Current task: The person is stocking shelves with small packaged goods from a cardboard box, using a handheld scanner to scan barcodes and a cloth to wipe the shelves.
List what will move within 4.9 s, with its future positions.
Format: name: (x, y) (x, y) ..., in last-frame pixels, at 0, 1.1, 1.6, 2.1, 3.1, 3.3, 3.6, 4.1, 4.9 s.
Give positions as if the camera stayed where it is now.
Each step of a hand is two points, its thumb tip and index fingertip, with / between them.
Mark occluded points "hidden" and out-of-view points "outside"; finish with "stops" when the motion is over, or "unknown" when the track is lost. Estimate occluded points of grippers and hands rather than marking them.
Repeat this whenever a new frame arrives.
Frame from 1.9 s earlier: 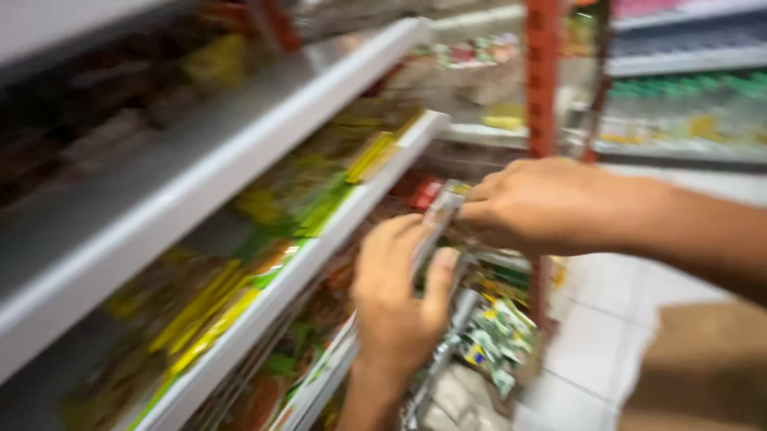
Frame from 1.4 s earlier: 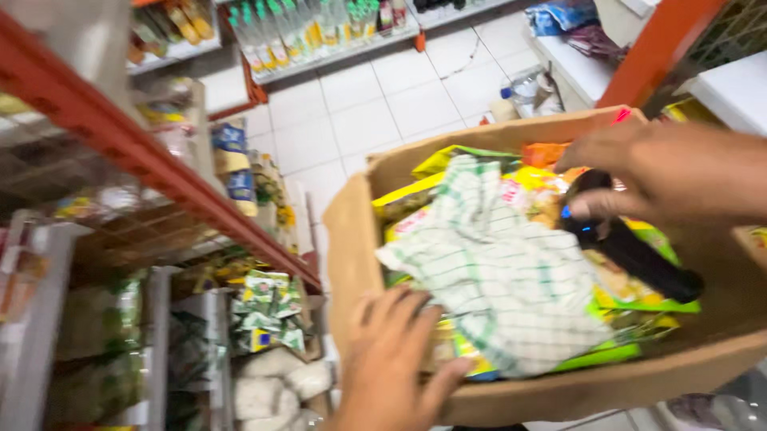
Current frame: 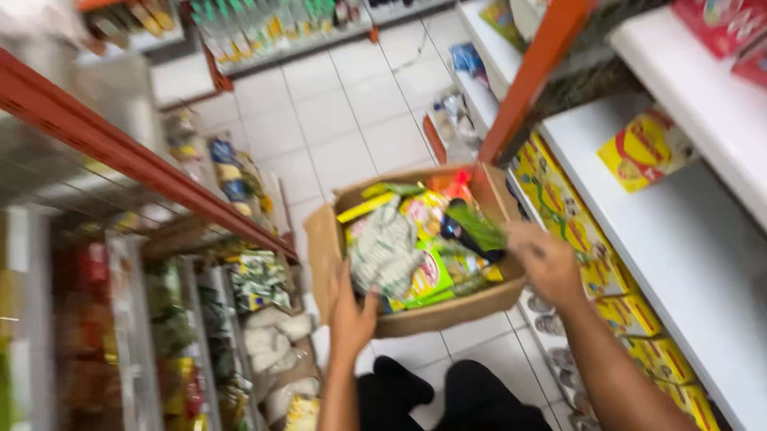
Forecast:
green-and-white checked cloth: (386, 249) (415, 203) (333, 253) (344, 232) (411, 225) stops
black handheld barcode scanner: (465, 237) (465, 237) (465, 237) (465, 237) (484, 212) (497, 206) (509, 244) (506, 281) (481, 192)
green Sajiku seasoning packet: (477, 227) (340, 344) (369, 328) (395, 293) (380, 347) (382, 327) (379, 285) (382, 280) outside
left hand: (376, 288)/(354, 260) (311, 364)/(317, 337) (342, 325)/(338, 277) (307, 310)/(318, 288) (276, 382)/(334, 280) (264, 345)/(334, 235) (282, 270)/(343, 203) (283, 256)/(345, 196) outside
right hand: (515, 244)/(509, 230) (439, 217)/(434, 209) (365, 262)/(342, 252) (374, 240)/(354, 238) (490, 242)/(498, 205) (493, 231)/(494, 212) (527, 273)/(526, 268) (536, 317)/(504, 295) (377, 371)/(348, 366)

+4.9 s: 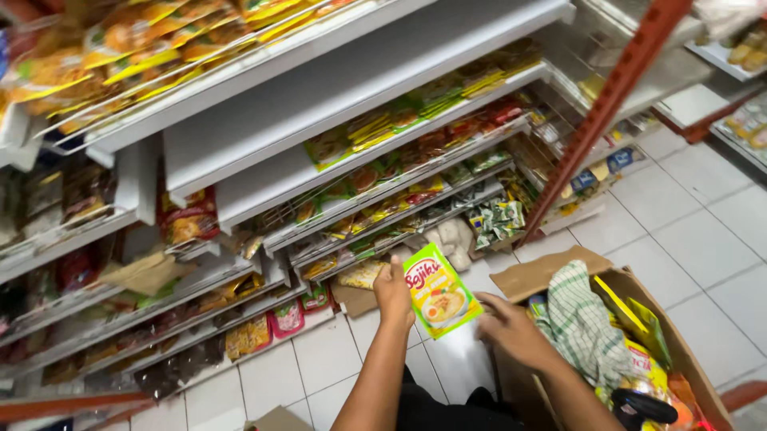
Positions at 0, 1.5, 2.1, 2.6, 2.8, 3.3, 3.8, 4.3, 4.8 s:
green-and-white checked cloth: (585, 326) (585, 326) (585, 326) (585, 326) (585, 326) (585, 326) (585, 326) (585, 326) (581, 307)
green Sajiku seasoning packet: (439, 291) (319, 122) (320, 120) (334, 139) stops
yellow-green Racik seasoning packet: hidden hidden hidden hidden hidden (545, 363) (584, 383) (583, 369) (501, 346)
left hand: (393, 257)/(405, 269) (325, 134)/(314, 120) (320, 138)/(309, 125) (326, 152)/(322, 140) (332, 158)/(317, 144) (494, 372)/(495, 361) (576, 397)/(564, 357) (586, 354)/(590, 350) (488, 328)/(496, 319)
right hand: (485, 318)/(480, 299) (358, 90)/(370, 75) (377, 96)/(387, 88) (399, 192)/(402, 183) (436, 304)/(438, 299) (558, 386)/(603, 372) (584, 412)/(601, 398) outside/(614, 410) (586, 333)/(599, 315)

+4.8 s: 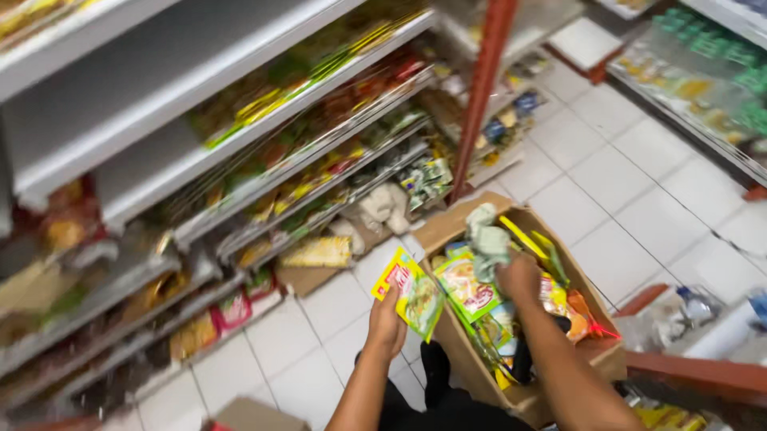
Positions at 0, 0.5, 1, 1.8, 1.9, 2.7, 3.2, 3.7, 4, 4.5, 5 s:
green-and-white checked cloth: (488, 239) (429, 253) (390, 298) (482, 283) (472, 263) stops
black handheld barcode scanner: (545, 333) (545, 333) (545, 333) (545, 333) (545, 333) (542, 314) (457, 328) (530, 311) (529, 304) stops
yellow-green Racik seasoning packet: (410, 293) (408, 275) (383, 294) (343, 307) (357, 293) (389, 272) (404, 254) (352, 281) (341, 260) (350, 171) (335, 20)
left hand: (393, 279)/(403, 269) (412, 278)/(432, 263) (370, 274)/(381, 266) (330, 271)/(355, 270) (343, 262)/(373, 265) (365, 264)/(384, 258) (379, 246)/(398, 240) (337, 257)/(359, 261) (341, 239)/(359, 226) (307, 204)/(316, 206) (294, 118)/(294, 116)
right hand: (495, 263)/(505, 243) (427, 281)/(439, 253) (405, 296)/(397, 274) (480, 278)/(504, 258) (483, 284)/(513, 271) (524, 324)/(529, 317) (446, 354)/(456, 344) (524, 328)/(548, 311) (429, 287)/(422, 279) (363, 182)/(367, 179) (333, 6)/(341, 9)

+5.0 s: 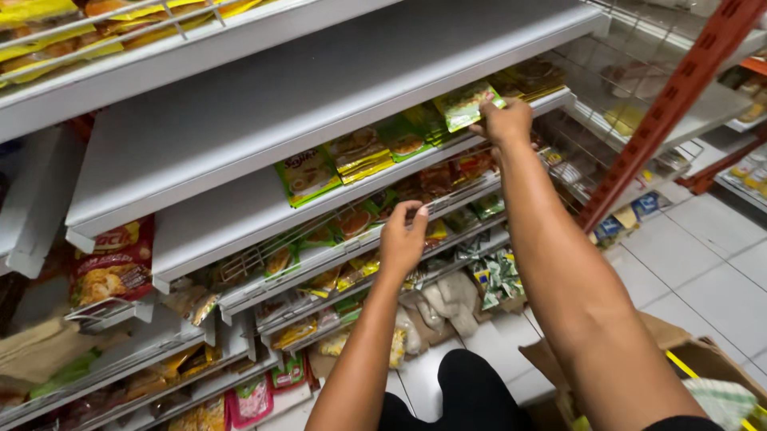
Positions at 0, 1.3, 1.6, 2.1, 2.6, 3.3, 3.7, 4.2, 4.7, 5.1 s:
green-and-white checked cloth: (725, 405) (725, 405) (725, 405) (725, 405) (725, 405) (725, 405) (725, 405) outside (564, 425) (671, 421)
yellow-green Racik seasoning packet: (467, 105) (435, 93) (425, 94) (424, 88) (439, 90) (454, 144) stops
green Sajiku seasoning packet: hidden hidden hidden hidden hidden hidden hidden hidden (591, 428) outside
left hand: (423, 207)/(418, 202) (432, 146)/(417, 119) (431, 141)/(416, 112) (427, 134)/(411, 110) (403, 63)/(418, 79) (447, 224)/(442, 212) (483, 428)/(478, 408) outside/(583, 426) outside/(507, 418) outside/(619, 396)
right hand: (482, 93)/(486, 96) (438, 82)/(427, 63) (419, 57)/(415, 43) (410, 66)/(412, 56) (431, 77)/(436, 80) (499, 213)/(495, 209) outside outside outside outside

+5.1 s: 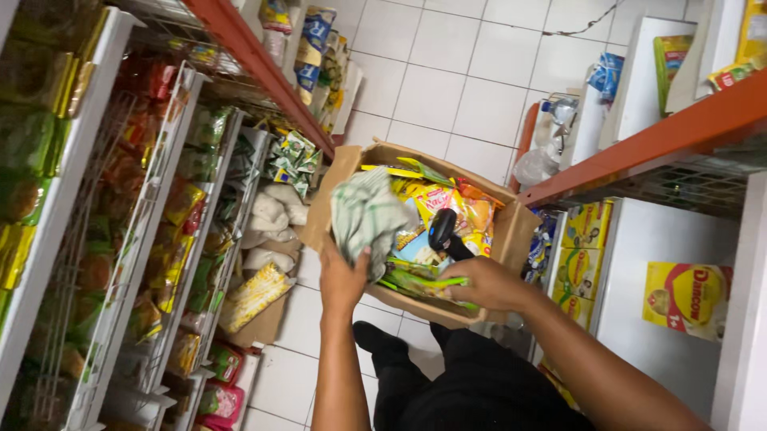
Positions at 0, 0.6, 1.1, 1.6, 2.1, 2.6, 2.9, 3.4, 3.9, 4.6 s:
green-and-white checked cloth: (367, 218) (375, 200) (328, 271) (309, 268) (247, 417) (357, 215) (356, 207) stops
black handheld barcode scanner: (446, 235) (446, 235) (446, 235) (446, 235) (446, 235) (446, 235) (429, 235) (448, 222) (388, 323) (424, 239)
green Sajiku seasoning packet: (434, 283) (339, 280) (310, 316) (279, 355) (217, 396) (299, 364) (325, 306) (300, 300) (331, 276) (317, 353)
left hand: (368, 252)/(332, 231) (348, 308)/(346, 287) (311, 293)/(317, 277) (233, 387)/(254, 357) (237, 422)/(226, 389) (239, 407)/(273, 343) (297, 329)/(315, 306) (277, 329)/(286, 308) (309, 303)/(324, 280) (304, 338)/(322, 337)
right hand: (444, 296)/(437, 282) (366, 218)/(374, 182) (340, 295)/(335, 270) (288, 271)/(280, 272) outside (361, 234)/(367, 207) (425, 244)/(446, 211) (440, 242)/(452, 229) (393, 363)/(388, 342) (428, 275)/(436, 250)

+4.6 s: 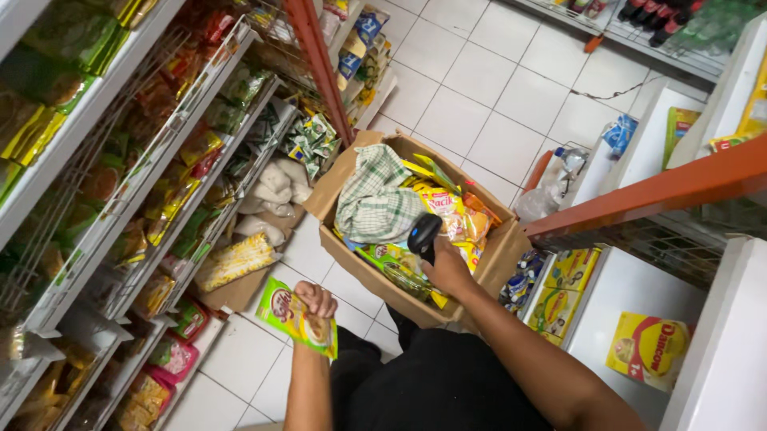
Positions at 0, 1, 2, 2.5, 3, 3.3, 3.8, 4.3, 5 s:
green-and-white checked cloth: (376, 199) (376, 199) (376, 199) (376, 199) (376, 199) (376, 199) (339, 207) (545, 191) (355, 182)
black handheld barcode scanner: (424, 237) (413, 225) stops
green Sajiku seasoning packet: (297, 317) (254, 295) outside outside outside stops
green Sajiku seasoning packet: hidden hidden hidden hidden hidden hidden hidden (376, 234) (323, 247)
left hand: (292, 293)/(309, 296) (214, 323)/(228, 309) outside outside outside (176, 297)/(150, 292) (280, 298)/(276, 291) (365, 243)/(368, 239) (305, 230)/(312, 228)
right hand: (423, 266)/(435, 245) (276, 311)/(277, 305) (165, 241)/(170, 249) (148, 236)/(153, 244) (189, 252)/(195, 259) (294, 220)/(299, 204) (352, 229)/(352, 214) (571, 189)/(570, 170) (341, 247)/(339, 222)

